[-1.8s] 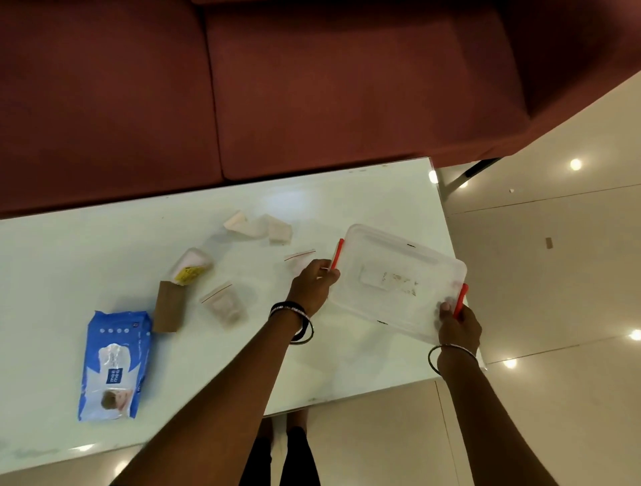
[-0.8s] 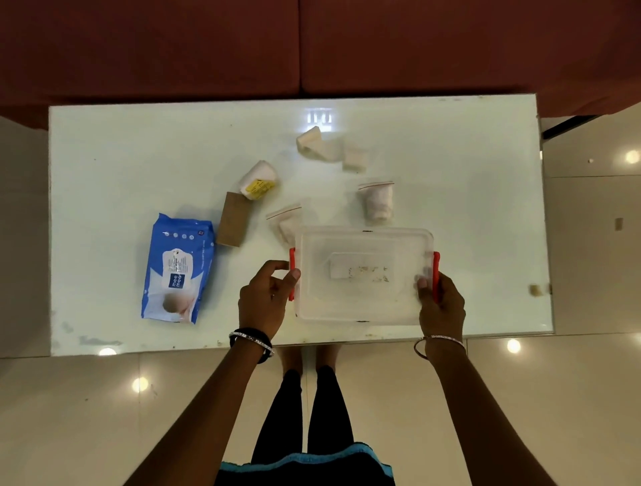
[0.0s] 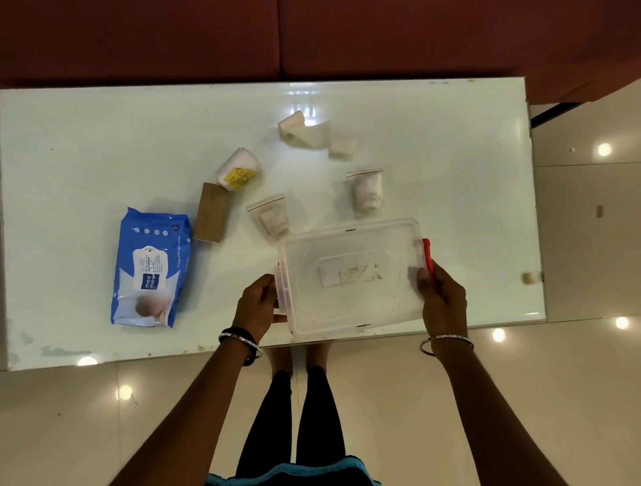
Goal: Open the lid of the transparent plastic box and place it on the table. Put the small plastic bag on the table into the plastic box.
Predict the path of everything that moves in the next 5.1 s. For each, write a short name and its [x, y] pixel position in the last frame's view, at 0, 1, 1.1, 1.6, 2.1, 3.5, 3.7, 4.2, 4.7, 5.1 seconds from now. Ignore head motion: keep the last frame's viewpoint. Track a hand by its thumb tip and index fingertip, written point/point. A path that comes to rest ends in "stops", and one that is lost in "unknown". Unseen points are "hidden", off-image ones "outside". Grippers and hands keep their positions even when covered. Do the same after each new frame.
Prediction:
clear plastic lid: [353, 277] [364, 274] [367, 275] [366, 274] [366, 274] [459, 207] stops
small zip bag of white cotton: [367, 190] [367, 190] [367, 190] [367, 190] [367, 190] [367, 190] [367, 190] [367, 190] [362, 182] [365, 226]
left hand: [274, 287]/[289, 280] [279, 268]/[291, 271] [280, 266]/[293, 270] [284, 264]/[295, 270] [286, 268]/[297, 270] [280, 270]/[293, 264] [279, 271]/[292, 267] [263, 243]/[270, 247] [267, 210]/[252, 222] [273, 209]/[254, 221]
right hand: [423, 269]/[421, 255] [352, 254]/[354, 233] [282, 283]/[295, 233] [277, 296]/[291, 244] [283, 295]/[292, 242] [490, 280]/[481, 273] [487, 288]/[470, 277] [428, 190]/[420, 178] [347, 190]/[376, 182] [349, 225]/[369, 224]

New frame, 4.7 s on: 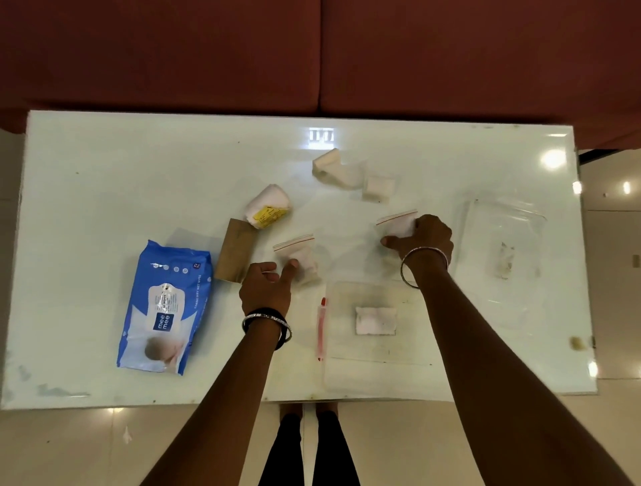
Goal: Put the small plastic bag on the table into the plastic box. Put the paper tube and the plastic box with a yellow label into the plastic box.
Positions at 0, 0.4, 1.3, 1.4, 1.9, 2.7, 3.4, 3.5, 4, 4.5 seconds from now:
small zip bag of white cotton: [399, 229] [417, 297] [355, 311] [357, 312] [357, 312] [346, 305] hidden hidden hidden [346, 303]
small zip bag of white cotton: [298, 259] [299, 261] [294, 280] [317, 302] [402, 326] [383, 309] stops
brown paper tube: [235, 251] [235, 251] [235, 251] [235, 251] [235, 251] [235, 251] [235, 251] [235, 243] [242, 246] [284, 311]
white package with yellow label: [267, 206] [267, 206] [267, 206] [267, 206] [267, 206] [267, 206] [267, 206] [267, 206] [273, 205] [424, 294]
left hand: [296, 255]/[277, 265] [302, 254]/[279, 263] [309, 283]/[292, 283] [330, 307]/[309, 301] [366, 336]/[357, 326] [383, 347]/[372, 307] [232, 252]/[221, 235] [238, 250]/[219, 231] [249, 246]/[228, 237] [295, 304]/[274, 285]
right hand: [382, 236]/[413, 229] [397, 291]/[415, 288] [368, 306]/[378, 303] [388, 307]/[386, 308] [402, 314]/[400, 315] [380, 288]/[389, 293] [301, 210]/[308, 213] [286, 197]/[302, 211] [257, 192]/[286, 197] [420, 298]/[432, 274]

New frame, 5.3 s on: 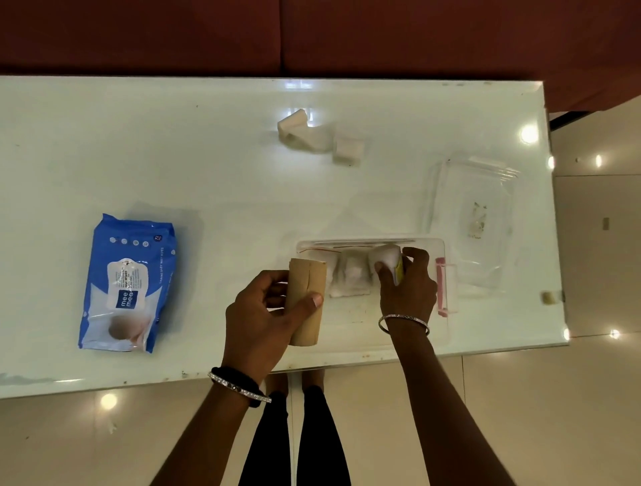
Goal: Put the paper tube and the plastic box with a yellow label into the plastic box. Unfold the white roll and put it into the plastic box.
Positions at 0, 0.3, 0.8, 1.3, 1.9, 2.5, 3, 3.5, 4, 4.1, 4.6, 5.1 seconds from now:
brown paper tube: [306, 302] [332, 300] [358, 303] [336, 308] stops
white gauze roll: [319, 137] [319, 137] [319, 137] [319, 137] [319, 137] [301, 121] [295, 127] [271, 133] [239, 145] [243, 164] [266, 153] [261, 129]
left hand: [319, 296]/[298, 275] [347, 313]/[333, 276] [300, 295]/[288, 270] [292, 303]/[284, 286] [263, 174]/[267, 173] [291, 109]/[278, 114] [296, 127]/[284, 127] [270, 138]/[252, 105] [214, 181]/[213, 123] [222, 200]/[225, 150] [230, 194]/[249, 164] [276, 189]/[242, 98]
right hand: [379, 264]/[404, 253] [377, 272]/[388, 261] [371, 295]/[373, 300] [351, 297]/[365, 303] [345, 160]/[355, 183] [299, 97]/[305, 98] [299, 118]/[303, 109] [278, 143]/[283, 96] [238, 148]/[236, 122] [242, 175]/[242, 144] [261, 171]/[261, 124] [258, 140]/[268, 96]

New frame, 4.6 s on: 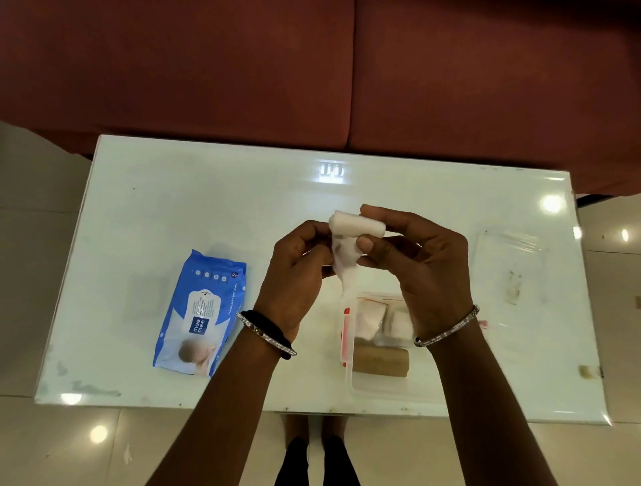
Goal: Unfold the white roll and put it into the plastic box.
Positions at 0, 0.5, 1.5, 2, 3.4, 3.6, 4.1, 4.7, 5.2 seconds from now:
white gauze roll: [357, 225] [360, 210] [355, 214] [343, 235] [348, 264] [347, 268] [350, 278] [350, 286] [355, 283]
left hand: [325, 254]/[343, 233] [376, 258]/[348, 188] [328, 207]/[346, 197] [338, 231]/[346, 219] [337, 268]/[339, 249] [336, 262]/[341, 257] [342, 274]/[344, 260] [345, 291]/[346, 270] [346, 291]/[348, 282]
right hand: [362, 243]/[368, 210] [364, 221]/[373, 191] [360, 227]/[369, 201] [354, 242]/[359, 220] [357, 272]/[353, 252] [358, 276]/[353, 252] [359, 283]/[355, 264] [368, 283]/[360, 275] [363, 297]/[361, 266]

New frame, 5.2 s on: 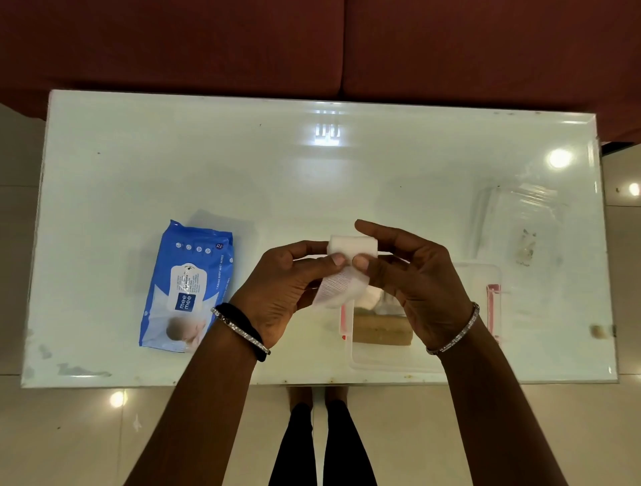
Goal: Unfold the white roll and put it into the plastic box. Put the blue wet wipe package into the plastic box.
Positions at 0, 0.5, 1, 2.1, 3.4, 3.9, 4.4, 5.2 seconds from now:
white gauze roll: [353, 248] [351, 262] [348, 267] [438, 337] hidden hidden hidden hidden
blue wet wipe package: [186, 287] [186, 287] [186, 287] [186, 287] [186, 287] [186, 287] [184, 299] [335, 293]
left hand: [342, 257]/[345, 247] [335, 274]/[345, 248] [346, 272]/[349, 252] [400, 329]/[397, 308] [252, 317]/[256, 311] [166, 341]/[155, 351] [153, 329]/[150, 322] [298, 299]/[297, 293]
right hand: [362, 264]/[360, 228] [372, 254]/[362, 247] [373, 264]/[362, 245] [434, 340]/[430, 327] [351, 283]/[348, 289] [206, 253]/[217, 227] [205, 257]/[226, 258] [410, 287]/[411, 264]

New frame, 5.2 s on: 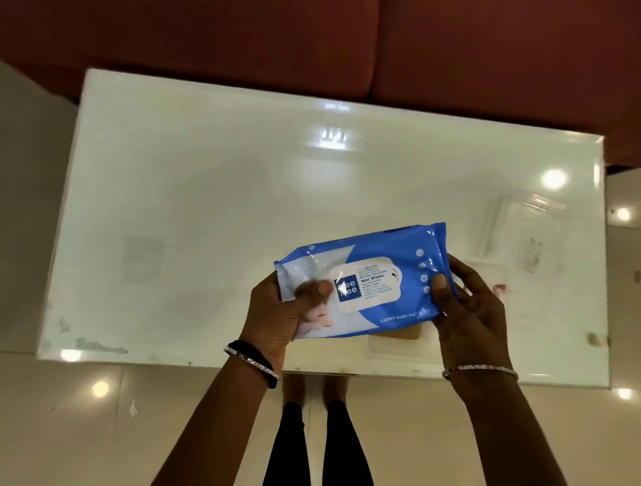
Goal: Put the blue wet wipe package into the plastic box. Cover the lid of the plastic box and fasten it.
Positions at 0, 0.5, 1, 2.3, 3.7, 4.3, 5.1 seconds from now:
clear plastic lid: [528, 251] [528, 251] [528, 251] [526, 261] [440, 307] [426, 305] [420, 310]
blue wet wipe package: [364, 282] [447, 315] [430, 298] [422, 302] stops
left hand: [329, 285]/[325, 280] [395, 285]/[396, 291] [430, 309]/[431, 286] [542, 207]/[547, 182] [386, 301]/[389, 246] [382, 300]/[364, 266] [377, 306]/[375, 299]
right hand: [439, 278]/[439, 258] [507, 306]/[492, 319] [484, 286]/[474, 307] [535, 322]/[553, 340] [555, 318]/[567, 300] [514, 311]/[530, 291] [514, 318]/[505, 295]

